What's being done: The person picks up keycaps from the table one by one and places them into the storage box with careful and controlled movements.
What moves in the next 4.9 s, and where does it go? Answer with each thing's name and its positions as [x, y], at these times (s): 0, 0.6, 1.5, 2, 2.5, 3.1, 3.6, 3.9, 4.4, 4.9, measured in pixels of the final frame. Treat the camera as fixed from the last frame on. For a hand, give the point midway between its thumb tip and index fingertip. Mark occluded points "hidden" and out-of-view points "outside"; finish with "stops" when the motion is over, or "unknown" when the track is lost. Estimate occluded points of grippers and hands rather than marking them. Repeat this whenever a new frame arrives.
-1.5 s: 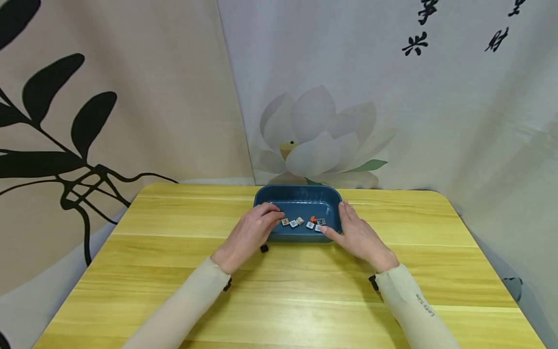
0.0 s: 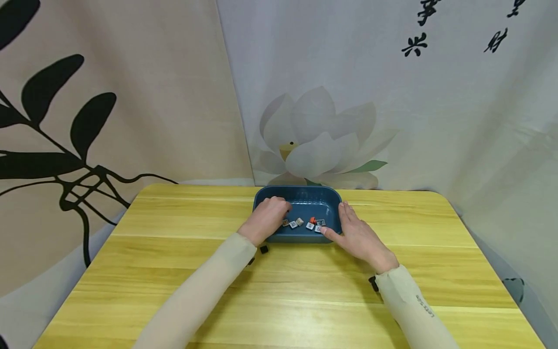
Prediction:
left hand: [284, 213] [290, 212] [294, 205] [288, 210] [280, 222] [272, 236] [266, 251] [268, 258] [270, 265] [256, 261]

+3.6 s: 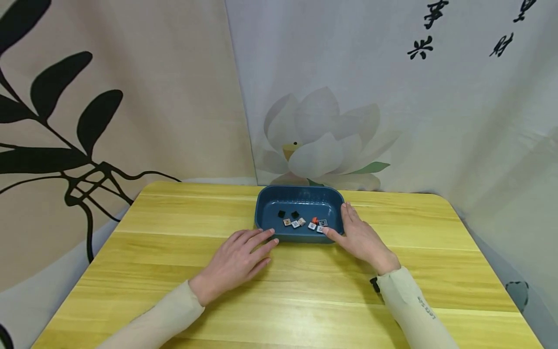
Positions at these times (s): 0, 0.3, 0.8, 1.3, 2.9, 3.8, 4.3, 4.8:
black keycap: [266, 249] [266, 249] [266, 249] [263, 253] [263, 228] [272, 212] hidden hidden
left hand: [269, 250] [271, 257] [272, 265] [259, 260] [263, 239] [274, 222] [278, 219] [279, 216]

